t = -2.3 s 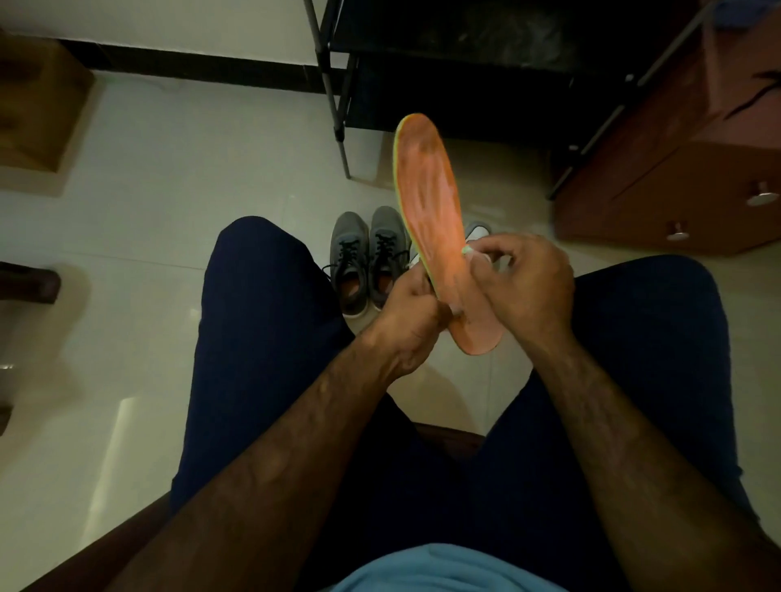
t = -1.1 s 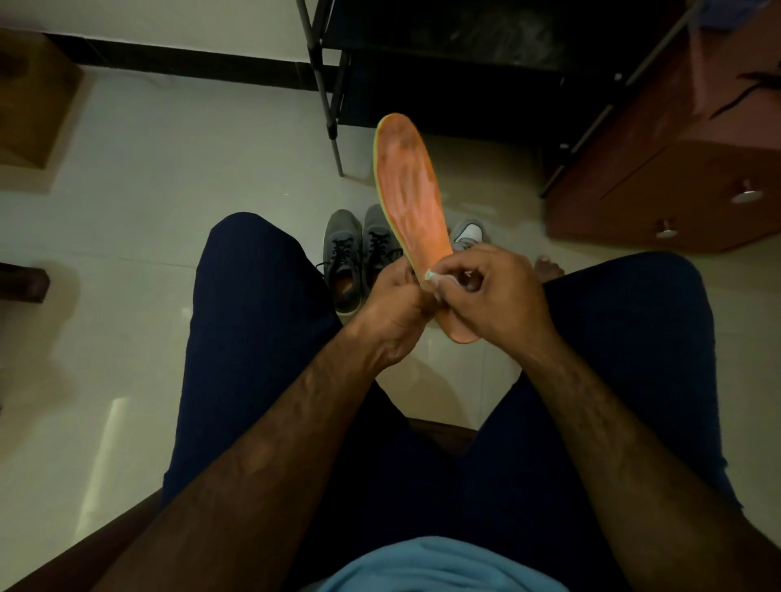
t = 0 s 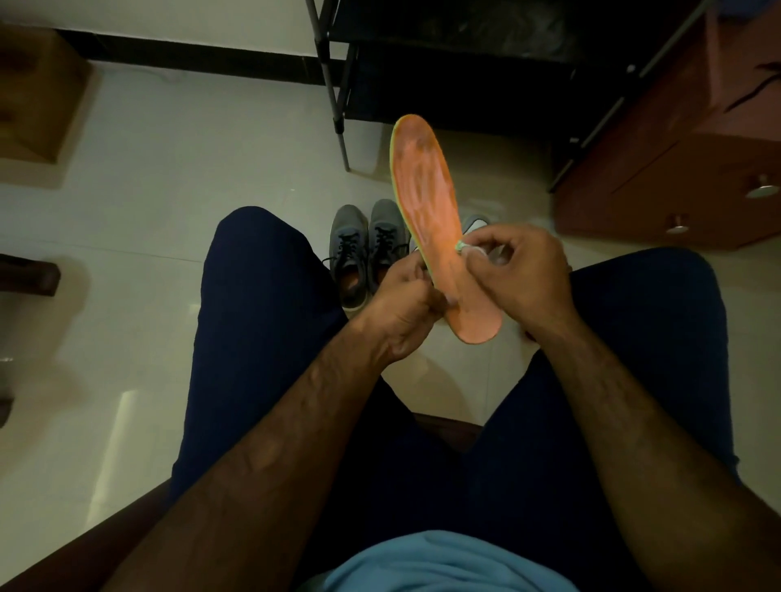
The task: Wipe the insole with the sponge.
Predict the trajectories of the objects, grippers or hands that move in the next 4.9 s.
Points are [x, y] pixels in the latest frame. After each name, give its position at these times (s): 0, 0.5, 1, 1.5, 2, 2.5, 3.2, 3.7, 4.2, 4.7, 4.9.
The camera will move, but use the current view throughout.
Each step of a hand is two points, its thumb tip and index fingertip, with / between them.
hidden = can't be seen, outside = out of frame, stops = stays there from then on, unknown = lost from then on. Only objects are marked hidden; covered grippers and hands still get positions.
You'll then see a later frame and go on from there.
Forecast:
orange insole: [438, 229] [425, 223] [428, 219] [423, 231] [434, 236] [439, 241] [438, 245] [436, 253] [439, 247] [440, 250] [452, 260]
small pale blue-green sponge: [463, 248] [435, 280] [459, 256] [457, 254] [442, 264] [442, 271] [444, 262] [452, 258] [441, 263] [429, 273] [435, 261]
left hand: [450, 310]/[459, 260] [440, 305]/[454, 256] [433, 304]/[454, 251] [439, 273]/[445, 249] [446, 293]/[459, 245] [447, 301]/[462, 252] [448, 306]/[466, 260] [442, 309]/[460, 259] [454, 308]/[471, 265] [452, 312]/[472, 275] [464, 319]/[481, 280]
right hand: [466, 250]/[461, 238] [441, 285]/[436, 272] [462, 259]/[462, 249] [460, 262]/[460, 235] [447, 270]/[441, 252] [449, 276]/[443, 263] [456, 265]/[450, 253] [463, 261]/[456, 250] [450, 265]/[443, 256] [437, 272]/[429, 262] [445, 258]/[433, 251]

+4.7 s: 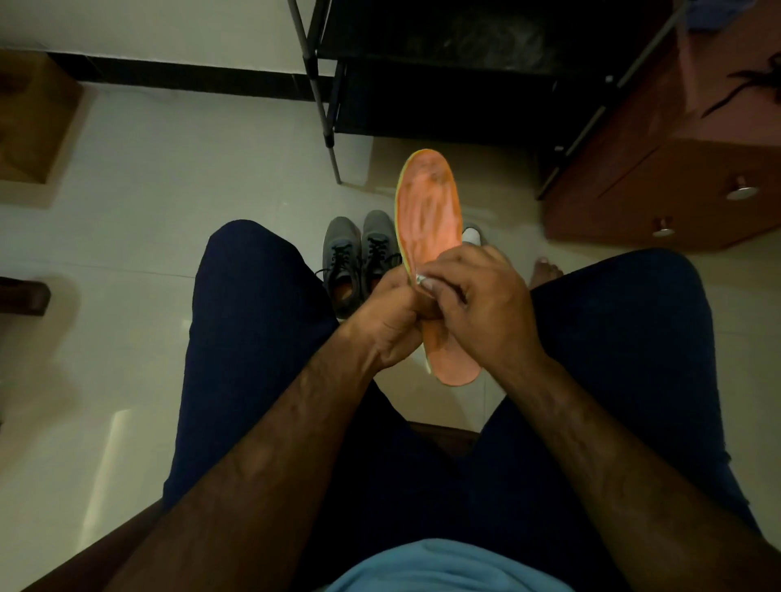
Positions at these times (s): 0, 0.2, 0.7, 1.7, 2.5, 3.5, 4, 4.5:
small pale blue-green sponge: [421, 280] [426, 267] [418, 281] [426, 280] [421, 276] [434, 276] [424, 270] [437, 264]
left hand: [445, 317]/[464, 280] [457, 324]/[473, 285] [447, 325]/[468, 296] [450, 323]/[467, 291] [449, 317]/[469, 281] [448, 316]/[465, 279] [451, 310]/[466, 282] [454, 312]/[469, 273]
right hand: [429, 278]/[420, 269] [437, 265]/[424, 258] [430, 277]/[418, 274] [438, 277]/[426, 277] [430, 275]/[419, 275] [441, 274]/[437, 271] [431, 272]/[423, 266] [444, 265]/[436, 255]

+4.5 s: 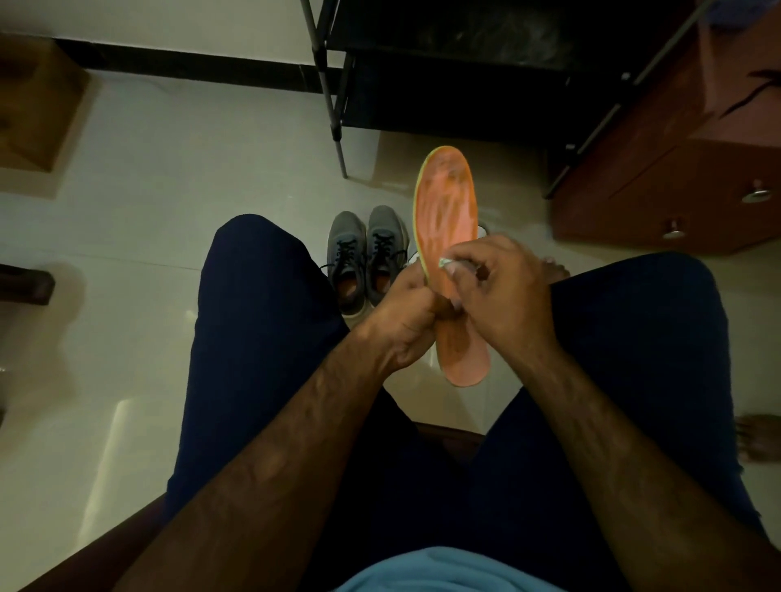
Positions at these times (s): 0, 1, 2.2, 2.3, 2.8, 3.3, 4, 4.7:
orange insole: [444, 258] [453, 285] [450, 263] [448, 265] [450, 269] [447, 278] stops
small pale blue-green sponge: [445, 264] [488, 269] [465, 243] [474, 237] [457, 243] [447, 246] [439, 252] [438, 258]
left hand: [462, 313]/[478, 274] [435, 236]/[477, 274] [418, 232]/[453, 247] [420, 234]/[456, 246] [423, 245]/[464, 257] [427, 251]/[467, 260] [422, 252]/[465, 264] [420, 252]/[466, 264]
right hand: [453, 265]/[445, 254] [499, 278]/[470, 266] [469, 247]/[476, 240] [477, 242]/[480, 229] [471, 249]/[466, 237] [459, 251]/[452, 238] [452, 258]/[444, 247] [449, 269]/[441, 255]

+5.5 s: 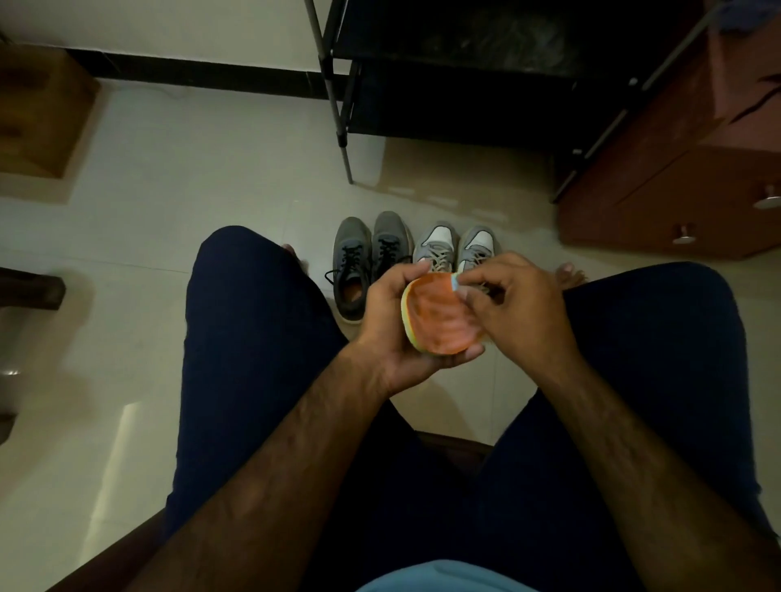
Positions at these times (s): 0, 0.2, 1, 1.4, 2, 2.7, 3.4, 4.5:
orange insole: [454, 305] [465, 304] [460, 321] [464, 319] [461, 316] [449, 296] [450, 282] [449, 274]
small pale blue-green sponge: [455, 282] [461, 277] [456, 296] [474, 283] [473, 282] [449, 302] [475, 285] [446, 297]
left hand: [432, 265]/[471, 285] [427, 278]/[468, 293] [417, 306]/[463, 312] [422, 304]/[468, 311] [424, 302]/[469, 308] [413, 292]/[451, 298] [401, 284]/[441, 284] [415, 268]/[451, 271]
right hand: [464, 288]/[458, 277] [470, 285]/[466, 268] [462, 304]/[460, 293] [476, 288]/[474, 276] [476, 288]/[474, 279] [453, 310]/[455, 304] [476, 295]/[476, 290] [452, 305]/[450, 297]

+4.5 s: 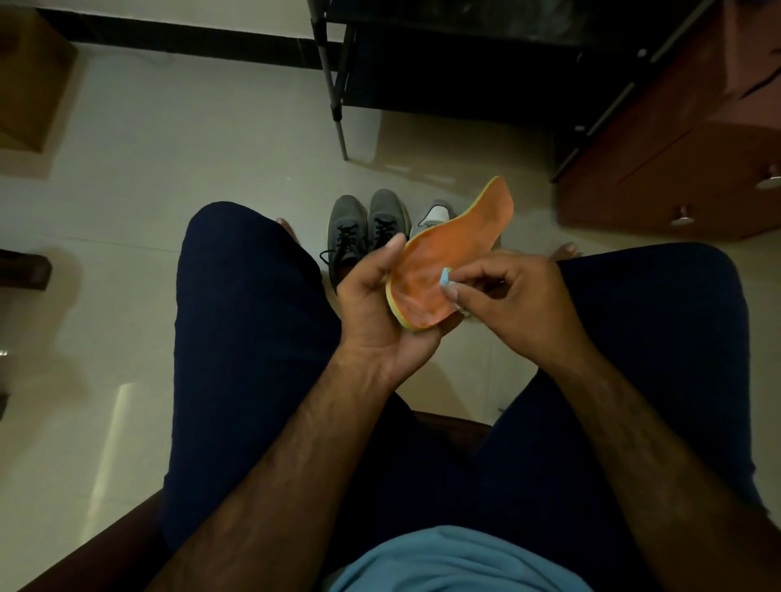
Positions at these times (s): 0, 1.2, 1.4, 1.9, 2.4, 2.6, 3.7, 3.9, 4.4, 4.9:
orange insole: [449, 254] [444, 247] [446, 248] [451, 248] [454, 237] [452, 238] [449, 248] [454, 247] [460, 263] [469, 260]
small pale blue-green sponge: [445, 278] [438, 287] [455, 270] [442, 288] [479, 251] [466, 259] [440, 268] [452, 256] [449, 278] [443, 259]
left hand: [414, 247]/[451, 251] [403, 277]/[442, 247] [407, 275]/[443, 250] [406, 279]/[446, 251] [417, 291]/[454, 254] [415, 288]/[456, 248] [418, 271]/[462, 254] [416, 256]/[460, 252] [425, 262]/[466, 267] [420, 261]/[467, 271]
right hand: [451, 286]/[450, 278] [442, 296]/[439, 294] [457, 276]/[454, 274] [446, 295]/[445, 290] [493, 251]/[492, 238] [471, 269]/[482, 267] [442, 269]/[441, 264] [451, 256]/[451, 252] [448, 276]/[447, 274] [442, 256]/[441, 254]

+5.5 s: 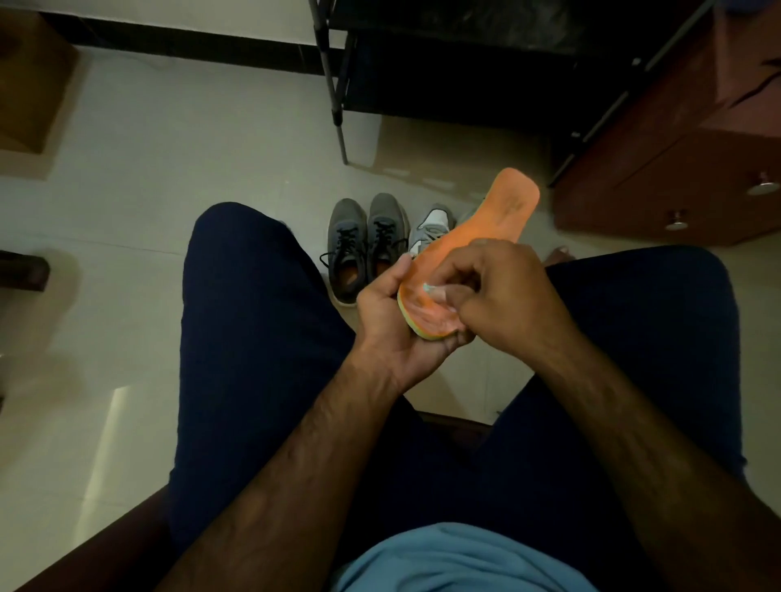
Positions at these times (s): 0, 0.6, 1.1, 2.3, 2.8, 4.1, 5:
orange insole: [466, 248] [473, 273] [465, 258] [435, 274] [420, 264] [445, 282] [431, 267]
small pale blue-green sponge: [428, 289] [439, 258] [435, 285] [426, 229] [396, 257] [426, 233] [427, 242]
left hand: [414, 264]/[457, 274] [433, 272]/[460, 274] [425, 268]/[467, 274] [376, 215]/[445, 223] [376, 220]/[448, 227] [379, 230]/[441, 230] [380, 226]/[426, 220]
right hand: [438, 290]/[429, 289] [441, 250]/[435, 252] [435, 278]/[432, 279] [425, 226]/[425, 223] [397, 252]/[397, 250] [424, 232]/[423, 230] [427, 240]/[428, 240]

